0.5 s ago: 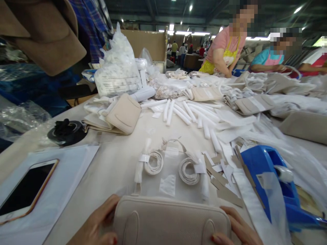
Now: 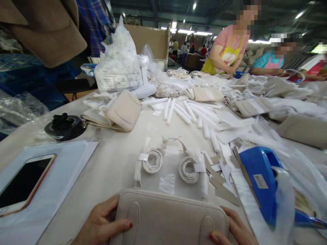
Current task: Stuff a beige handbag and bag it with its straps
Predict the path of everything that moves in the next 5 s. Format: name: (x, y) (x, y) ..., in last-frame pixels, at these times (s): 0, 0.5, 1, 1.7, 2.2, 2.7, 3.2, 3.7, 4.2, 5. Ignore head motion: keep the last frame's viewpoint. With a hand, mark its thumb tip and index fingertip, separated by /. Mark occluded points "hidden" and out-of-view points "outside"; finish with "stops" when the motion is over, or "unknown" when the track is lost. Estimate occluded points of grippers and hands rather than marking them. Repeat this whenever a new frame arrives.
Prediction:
beige handbag: (171, 221) (169, 223) (169, 232) (169, 225) (165, 211) (163, 208) (174, 219) (172, 219) (171, 229) (172, 228)
white wrapping strip: (167, 183) (167, 183) (167, 183) (167, 183) (172, 156) (173, 176) (168, 192) (166, 196) (167, 199) (167, 213)
left hand: (129, 220)/(134, 203) (131, 206)/(130, 212) (127, 205)/(139, 186) (172, 222)/(165, 210) (169, 228)/(163, 210) (167, 224)/(164, 209) (152, 225)/(164, 203) (148, 218)/(163, 199) (158, 217)/(172, 209) outside/(172, 211)

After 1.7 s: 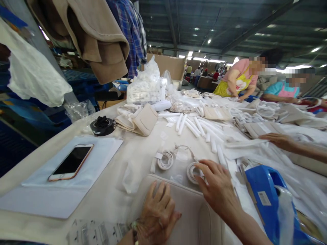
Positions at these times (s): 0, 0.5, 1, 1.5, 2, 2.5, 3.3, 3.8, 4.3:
beige handbag: (176, 214) (174, 202) (172, 199) (181, 209) (180, 208) (178, 215) stops
white wrapping strip: (177, 178) (182, 162) (183, 175) (177, 190) (174, 194) (175, 196) (174, 211) stops
left hand: (179, 212)/(174, 203) (177, 212)/(172, 202) (176, 209)/(172, 202) (164, 210)/(174, 195) (161, 203)/(173, 191) (169, 203)/(180, 201) (168, 234)/(179, 205) outside/(178, 205) outside/(178, 202)
right hand: (201, 177)/(196, 169) (187, 164)/(180, 153) (184, 179)/(174, 172) (182, 213)/(172, 198) (179, 217)/(169, 206) (177, 228)/(166, 206) outside outside unknown

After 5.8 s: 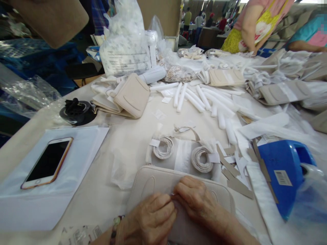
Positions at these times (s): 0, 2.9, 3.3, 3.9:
white wrapping strip: (178, 187) (181, 194) (179, 194) (178, 193)
piece of clear tape: hidden hidden (195, 219) (175, 189)
left hand: (169, 220)/(178, 216) (170, 222)/(183, 212) (177, 230)/(182, 211) (180, 229)/(181, 210)

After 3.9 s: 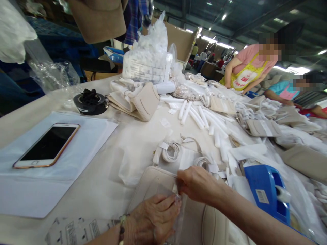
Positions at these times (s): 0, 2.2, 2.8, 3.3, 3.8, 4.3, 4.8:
white wrapping strip: (180, 196) hidden (175, 194) (181, 194) (178, 196) (178, 192) (173, 185)
piece of clear tape: hidden outside outside (185, 210) (173, 194) (173, 196) hidden
right hand: (182, 188)/(181, 181) outside outside (196, 218)/(199, 227) (178, 186)/(179, 188) (184, 183)/(181, 179) unknown

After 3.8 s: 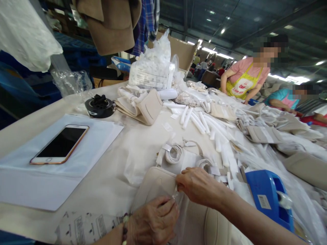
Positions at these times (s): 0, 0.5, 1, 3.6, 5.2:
beige handbag: (180, 208) (177, 207) (186, 209) (183, 193) (177, 191)
white wrapping strip: (179, 197) (180, 194) (178, 186) stops
left hand: (179, 229)/(177, 221) (176, 228)/(178, 218) (160, 181)/(156, 166) (183, 151)/(186, 144) (191, 146)/(186, 141)
right hand: (179, 186)/(180, 188) (186, 183)/(182, 180) unknown

